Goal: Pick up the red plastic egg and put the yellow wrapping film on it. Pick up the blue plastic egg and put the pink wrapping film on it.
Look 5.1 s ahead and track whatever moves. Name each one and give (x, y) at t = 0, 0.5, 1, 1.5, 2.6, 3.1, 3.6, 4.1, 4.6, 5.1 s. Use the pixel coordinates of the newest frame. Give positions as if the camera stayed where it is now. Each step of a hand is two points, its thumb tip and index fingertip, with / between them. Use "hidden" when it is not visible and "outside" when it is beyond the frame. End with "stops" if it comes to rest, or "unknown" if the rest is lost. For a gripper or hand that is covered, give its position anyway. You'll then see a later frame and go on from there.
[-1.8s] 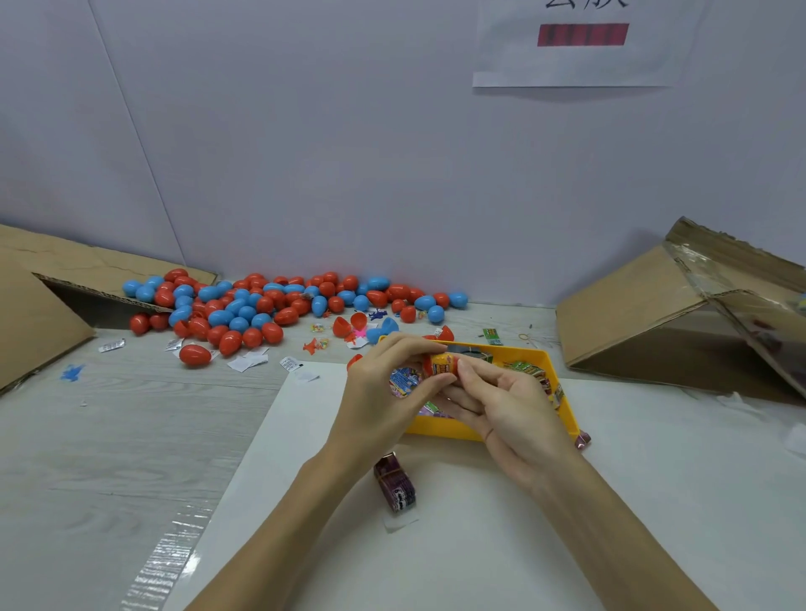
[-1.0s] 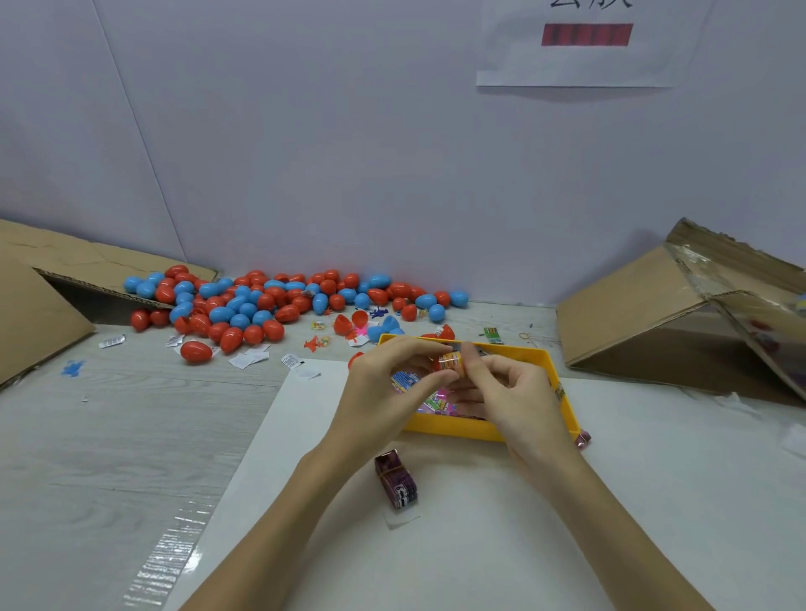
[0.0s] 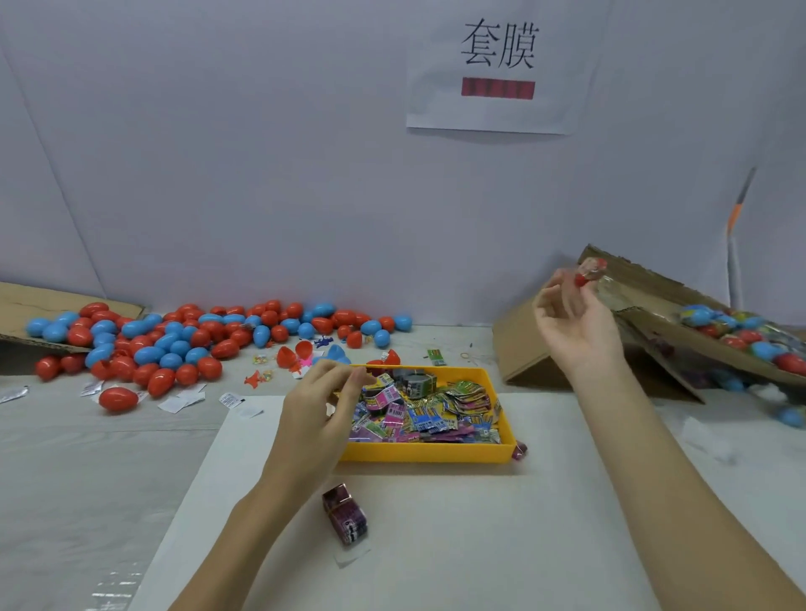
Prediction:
blue plastic egg: (382, 339) (382, 339) (387, 335) (395, 351) (390, 394) (399, 383) (390, 378) (356, 377) (349, 376) (341, 394)
left hand: (359, 372)/(375, 379) (359, 357)/(356, 352) (390, 335)/(395, 332) (397, 343)/(400, 339) (396, 406)/(393, 381) (396, 394)/(394, 367) (390, 385)/(392, 376) (354, 372)/(365, 367) (347, 367)/(355, 365) (365, 364)/(362, 400)
right hand: (582, 277)/(558, 270) (441, 365)/(421, 377) (442, 369)/(423, 384) (444, 369)/(425, 383) (394, 396)/(388, 382) (420, 375)/(405, 364) (416, 377)/(404, 366) (402, 404)/(396, 403) (403, 404)/(399, 402) (411, 383)/(418, 360)

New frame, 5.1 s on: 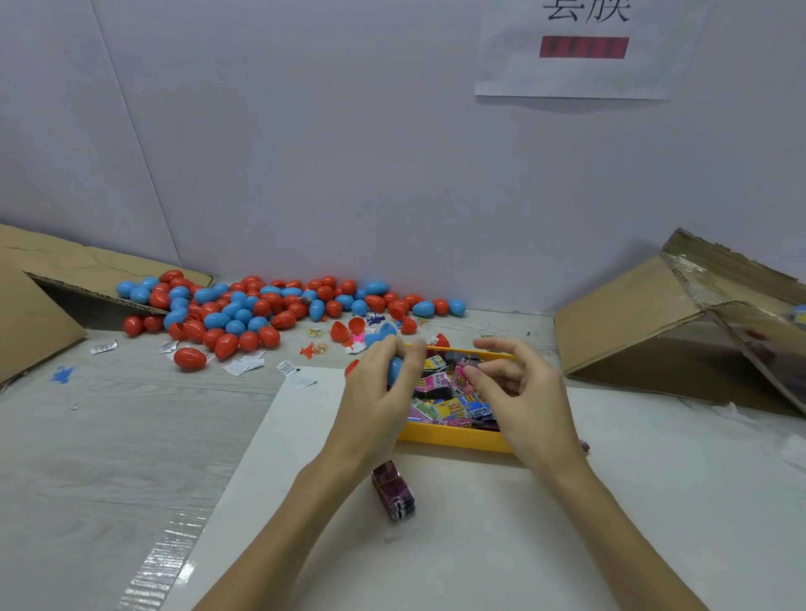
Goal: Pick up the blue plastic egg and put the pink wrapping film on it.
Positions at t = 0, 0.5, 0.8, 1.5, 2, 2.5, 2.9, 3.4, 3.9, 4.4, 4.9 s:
blue plastic egg: (395, 370) (406, 377) (408, 378) (430, 367) (429, 358) (434, 367) (435, 365) (427, 356) (436, 367) stops
pink wrapping film: (466, 374) (446, 376) (452, 371) (468, 374) (465, 365) (466, 370) (466, 368) (462, 366) (461, 371) (461, 373) (457, 363)
left hand: (421, 342)/(415, 379) (439, 362)/(437, 365) (445, 365)/(445, 367) (419, 359)/(436, 325) (424, 355)/(433, 332) (432, 363)/(443, 345) (430, 357)/(441, 344) (417, 349)/(430, 334) (429, 357)/(441, 346) (436, 362)/(444, 351) (429, 357)/(441, 355)
right hand: (467, 366)/(475, 343) (449, 372)/(450, 349) (457, 372)/(455, 368) (477, 363)/(467, 372) (471, 363)/(462, 373) (470, 366)/(467, 366) (476, 360)/(464, 373) (474, 363)/(462, 379) (473, 363)/(462, 367) (471, 362)/(460, 370) (462, 370)/(462, 358)

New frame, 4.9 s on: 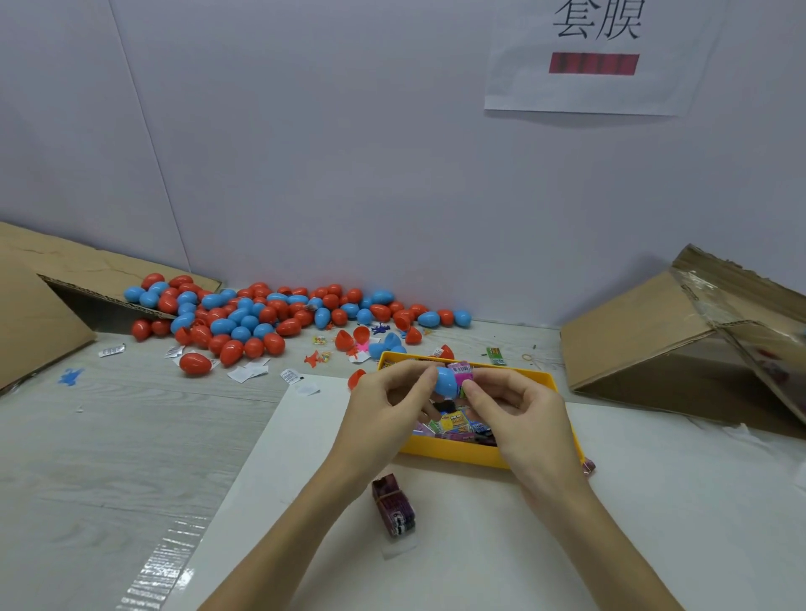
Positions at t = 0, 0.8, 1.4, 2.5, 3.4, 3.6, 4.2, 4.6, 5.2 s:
blue plastic egg: (446, 382) (441, 369) (449, 369) (454, 382) (456, 385) (460, 385) (457, 388) (723, 269) hidden
pink wrapping film: (461, 377) (459, 367) (463, 384) (457, 393) (465, 385) (466, 385) (459, 388) hidden hidden
left hand: (433, 370)/(445, 368) (454, 388)/(445, 347) (452, 384)/(455, 345) (438, 382)/(451, 356) (449, 401)/(454, 362) (447, 402)/(457, 361) (445, 405)/(458, 354) (412, 376)/(416, 361) (345, 376)/(350, 360)
right hand: (466, 384)/(466, 371) (460, 377)/(461, 362) (467, 375)/(445, 368) (455, 372)/(428, 377) (438, 395)/(458, 365) (443, 395)/(459, 365) (443, 389)/(455, 380) (709, 259)/(662, 257) (491, 376)/(472, 376)

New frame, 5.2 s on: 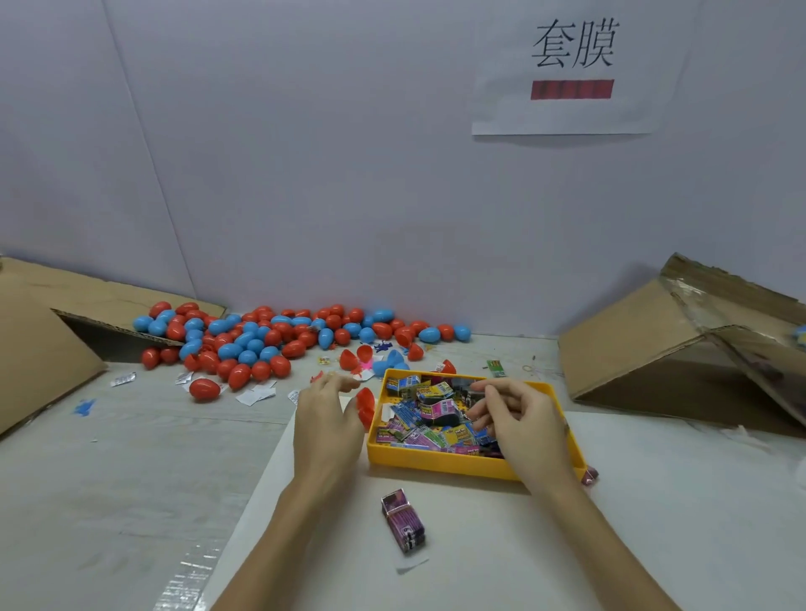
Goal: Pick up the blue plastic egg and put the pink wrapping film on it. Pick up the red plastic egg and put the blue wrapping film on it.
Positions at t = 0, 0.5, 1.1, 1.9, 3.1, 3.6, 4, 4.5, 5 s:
red plastic egg: (341, 336) hidden hidden (434, 394) (412, 392) (420, 398) (422, 398) (424, 387) (412, 383)
blue wrapping film: hidden hidden hidden hidden hidden hidden (486, 422) (472, 399) (462, 398)
left hand: (350, 395)/(355, 379) (354, 337)/(349, 322) (347, 347)/(350, 337) (447, 404)/(433, 379) (418, 405)/(416, 375) (423, 410)/(430, 375) (428, 411)/(433, 375) (429, 405)/(449, 402) (453, 407)/(443, 389)
right hand: (491, 389)/(473, 389) (497, 388)/(477, 389) (495, 387)/(476, 388) (489, 385)/(471, 385) (504, 402)/(499, 402) (481, 427)/(474, 425) (495, 406)/(490, 408) (481, 398)/(481, 392) (472, 395)/(467, 388)

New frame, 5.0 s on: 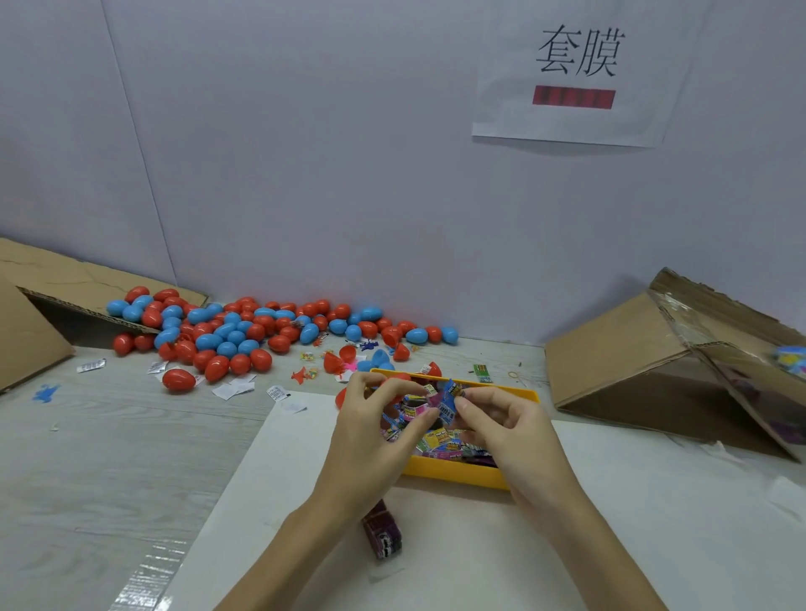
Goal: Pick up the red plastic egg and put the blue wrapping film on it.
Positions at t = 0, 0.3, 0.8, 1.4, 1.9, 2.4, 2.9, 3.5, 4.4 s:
red plastic egg: (398, 384) (400, 390) (394, 384) (400, 399) (431, 409) (426, 409) (425, 395) (426, 397) (428, 390)
blue wrapping film: (448, 402) (455, 401) (450, 398) (422, 424) (460, 404) (448, 405) (442, 388) stops
left hand: (438, 411)/(429, 392) (429, 412)/(421, 414) (437, 413)/(428, 394) (424, 429)/(423, 416) (437, 421)/(430, 372) (439, 423)/(434, 394) (432, 405)/(424, 379) (428, 402)/(424, 377) (439, 408)/(432, 362)
right hand: (458, 399)/(454, 392) (467, 400)/(462, 396) (463, 400)/(464, 393) (427, 427)/(421, 415) (466, 391)/(463, 407) (456, 393)/(451, 396) (445, 401)/(446, 382) (449, 399)/(451, 378) (444, 397)/(435, 389)

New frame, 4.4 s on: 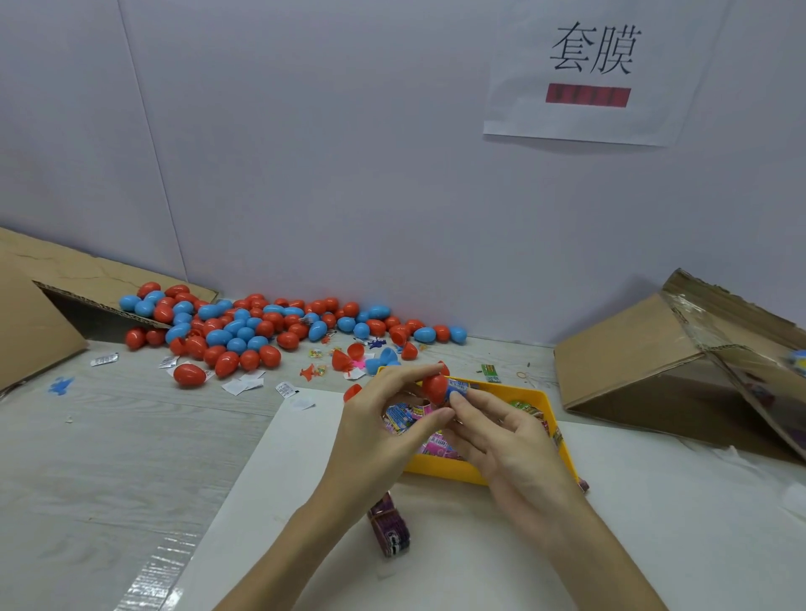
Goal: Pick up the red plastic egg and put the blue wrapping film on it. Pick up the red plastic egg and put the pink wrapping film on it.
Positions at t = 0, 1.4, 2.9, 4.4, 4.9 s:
red plastic egg: (438, 389) (444, 404) hidden (788, 344) (788, 344)
blue wrapping film: (455, 391) (451, 409) hidden (787, 354) (787, 354)
left hand: (449, 408)/(442, 361) (449, 418)/(449, 378) (437, 425)/(452, 391) (327, 332)/(323, 315) (303, 344)/(307, 319)
right hand: (454, 396)/(444, 388) (447, 393)/(428, 401) (435, 416)/(435, 396) (474, 392)/(459, 397) (480, 387)/(464, 397)

